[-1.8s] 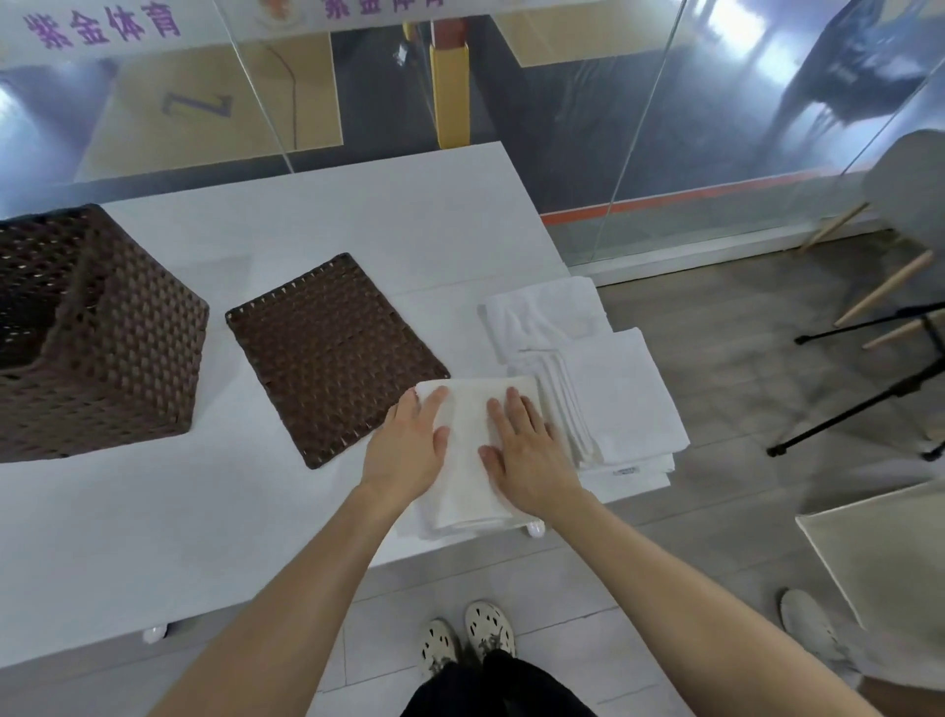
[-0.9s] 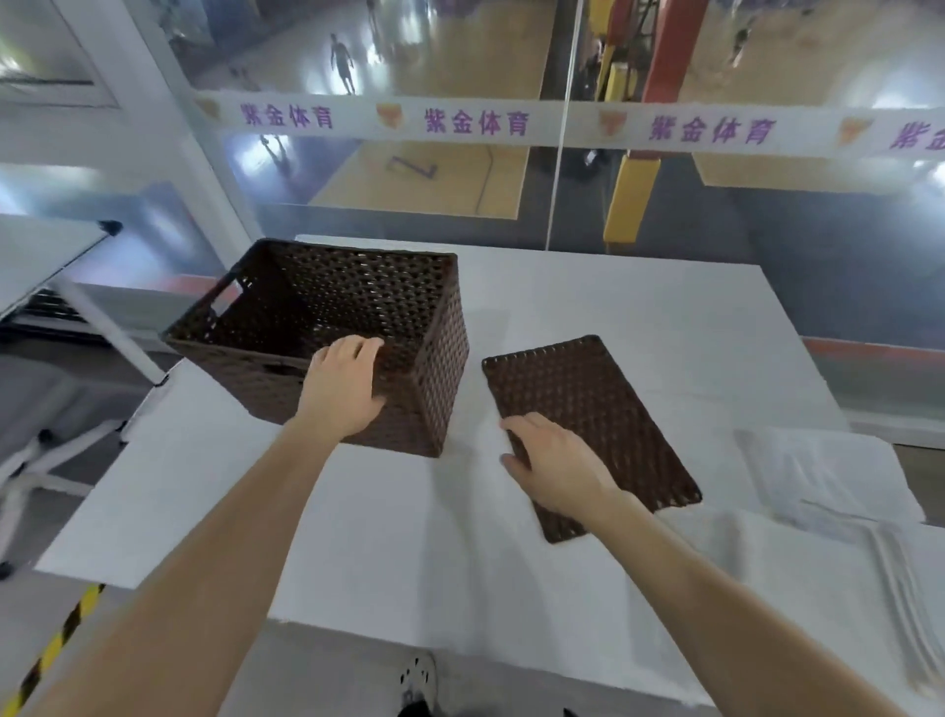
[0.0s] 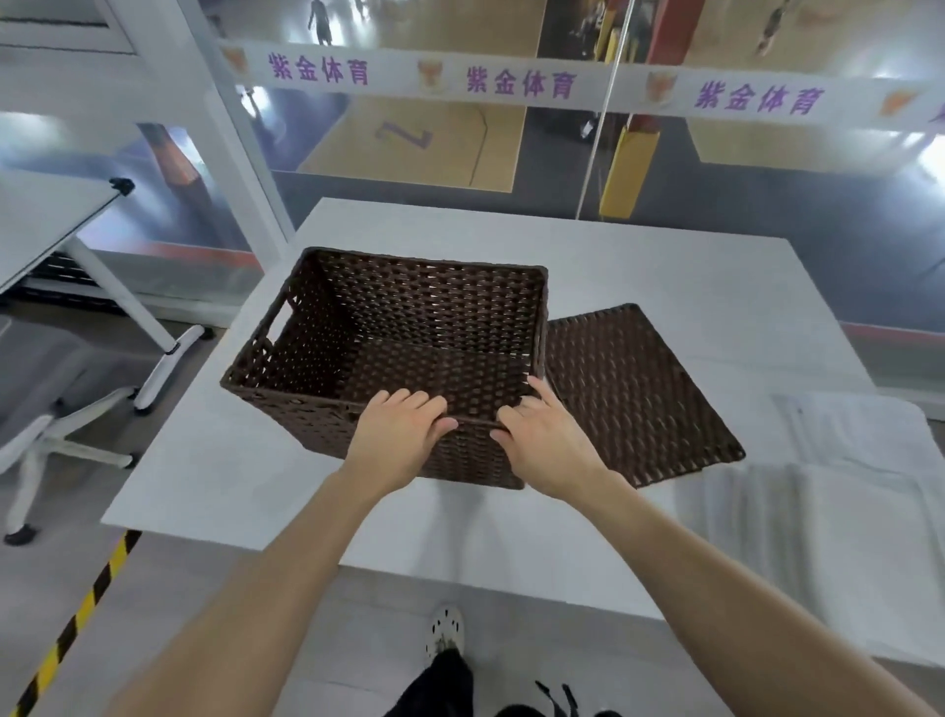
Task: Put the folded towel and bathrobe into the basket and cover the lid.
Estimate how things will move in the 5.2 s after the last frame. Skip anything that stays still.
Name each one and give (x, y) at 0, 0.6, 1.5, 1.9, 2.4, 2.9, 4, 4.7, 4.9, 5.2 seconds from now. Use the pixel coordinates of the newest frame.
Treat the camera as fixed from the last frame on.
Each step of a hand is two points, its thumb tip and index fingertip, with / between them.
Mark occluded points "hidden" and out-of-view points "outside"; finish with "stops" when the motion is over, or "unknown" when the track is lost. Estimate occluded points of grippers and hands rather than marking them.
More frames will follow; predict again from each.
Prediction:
brown woven basket: (399, 362) (395, 394) stops
stack of folded cream towels: (856, 559) (856, 559) (830, 562) (754, 563) (732, 560) (723, 555) (716, 553) (756, 550) (815, 535) (887, 468)
left hand: (449, 414)/(428, 420) (624, 451)/(616, 436) (768, 473)/(742, 501) (693, 473)/(683, 486) (734, 524)/(682, 512) (705, 520)/(666, 509) (657, 513)/(628, 510) (702, 519)/(681, 513) (753, 491)/(712, 469) (807, 423)/(760, 356)
right hand: (499, 430)/(511, 432) (736, 472)/(724, 472) (848, 585)/(861, 549) (770, 577)/(764, 546) (756, 561)/(767, 561) (762, 549)/(740, 561) (776, 531)/(746, 552) (792, 551)/(828, 505) (862, 531)/(904, 480) (928, 460)/outside

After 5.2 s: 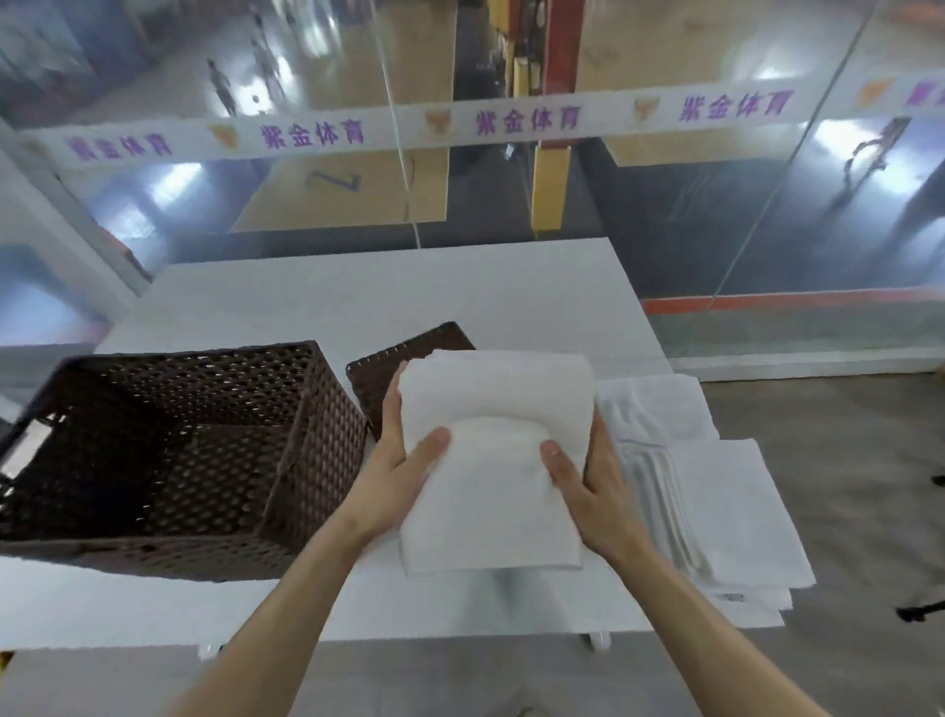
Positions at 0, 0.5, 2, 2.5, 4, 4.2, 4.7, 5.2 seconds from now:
stack of folded cream towels: (493, 458) (73, 372) (143, 471) (142, 473) (144, 464) (149, 467) (176, 481) (176, 481)
left hand: (445, 426)/(411, 370) (39, 351)/(53, 318) (35, 452)/(45, 388) (40, 447)/(43, 380) (105, 512)/(153, 407) (111, 514)/(150, 407) (227, 376)/(228, 355) (526, 384)/(525, 370)
right hand: (547, 442)/(582, 388) (163, 337)/(199, 248) (96, 478)/(134, 425) (141, 451)/(162, 396) (114, 491)/(195, 404) (126, 500)/(192, 420) (285, 377)/(302, 374) (623, 431)/(640, 419)

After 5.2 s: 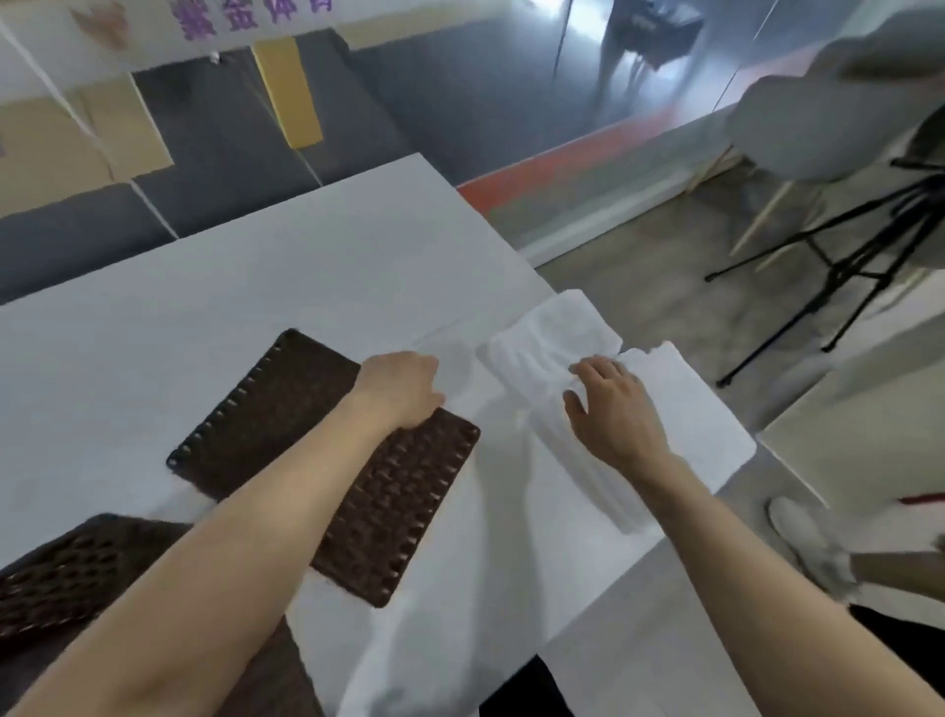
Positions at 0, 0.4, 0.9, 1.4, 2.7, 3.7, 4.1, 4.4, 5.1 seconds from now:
small folded white towel: (549, 343) (558, 348) (526, 350) (492, 334) outside outside stops
thick folded white bathrobe: (664, 436) (664, 436) (664, 436) (664, 436) (664, 436) (664, 436) (593, 507) (595, 513) (474, 505)
left hand: (447, 389)/(432, 367) (544, 353)/(501, 329) (521, 359)/(490, 340) (501, 346)/(457, 314) outside (201, 537)/(184, 533) (589, 509)/(491, 513) (588, 511)/(539, 519) (426, 548)/(249, 515)
right hand: (572, 395)/(578, 372) (591, 406)/(614, 372) (659, 359)/(683, 331) (605, 417)/(623, 388) outside (454, 473)/(450, 471) (616, 474)/(631, 463) (626, 498)/(623, 499) (535, 492)/(511, 410)

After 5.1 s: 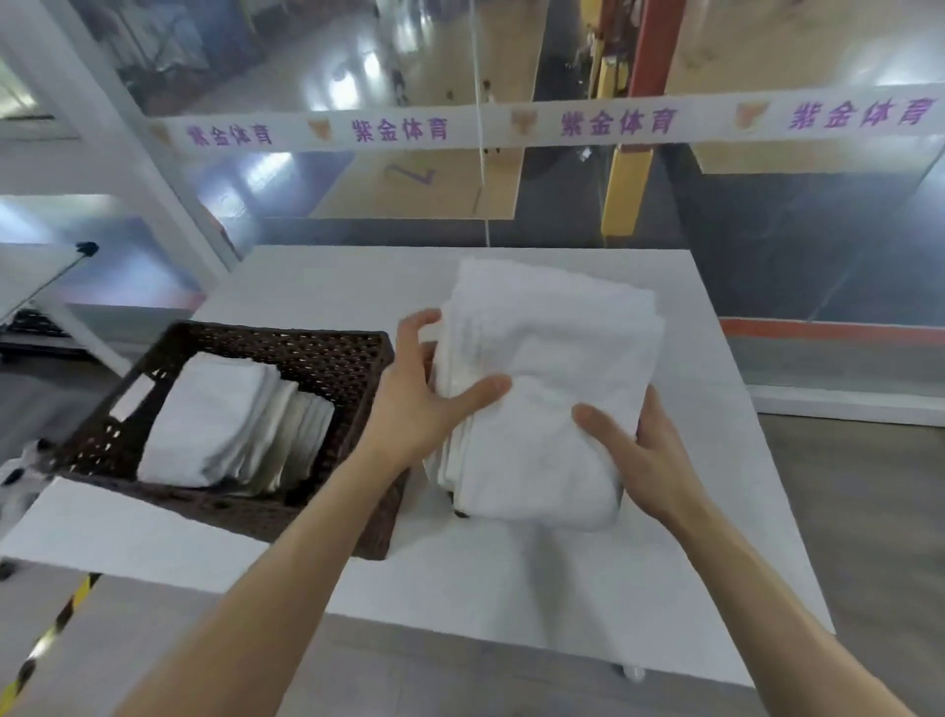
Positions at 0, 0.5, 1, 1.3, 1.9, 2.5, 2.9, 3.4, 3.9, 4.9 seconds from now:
brown woven lid: (494, 414) (494, 414) (494, 414) (494, 414) (494, 414) (494, 414) (494, 414) (494, 414) (499, 413) (506, 290)
thick folded white bathrobe: (543, 392) (276, 376) (328, 443) (339, 443) (329, 451) (327, 439) stops
left hand: (505, 383)/(448, 317) (212, 349)/(191, 311) (279, 403)/(267, 387) (295, 410)/(290, 394) (303, 416)/(306, 414) (249, 405)/(258, 370) (247, 410)/(254, 372) (250, 385)/(257, 368) (401, 390)/(387, 331) (417, 338)/(397, 324)
right hand: (581, 404)/(604, 376) (254, 361)/(325, 350) (308, 409)/(364, 424) (311, 405)/(380, 428) (280, 435)/(306, 385) (301, 437)/(342, 395) (295, 439)/(340, 399) (339, 323)/(341, 333) (441, 477)/(482, 457) (543, 355)/(533, 338)

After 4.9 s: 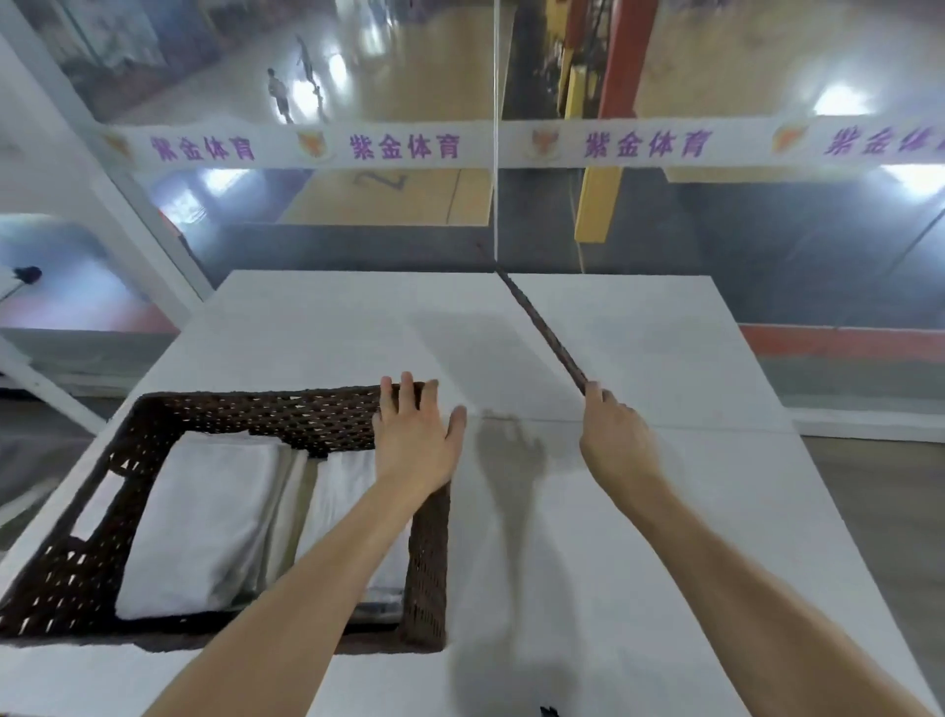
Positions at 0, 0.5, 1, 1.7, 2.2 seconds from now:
brown woven basket: (251, 517) (251, 517) (251, 517) (245, 600) (360, 538)
brown woven lid: (549, 337) (311, 375) (268, 477) (274, 493) (380, 439)
left hand: (459, 406)/(429, 383) (124, 377)/(158, 375) (61, 483)/(92, 469) (84, 517)/(93, 491) (217, 451)/(224, 427)
right hand: (611, 424)/(594, 400) (442, 431)/(411, 410) (363, 509)/(415, 468) (352, 524)/(424, 498) (463, 477)/(521, 466)

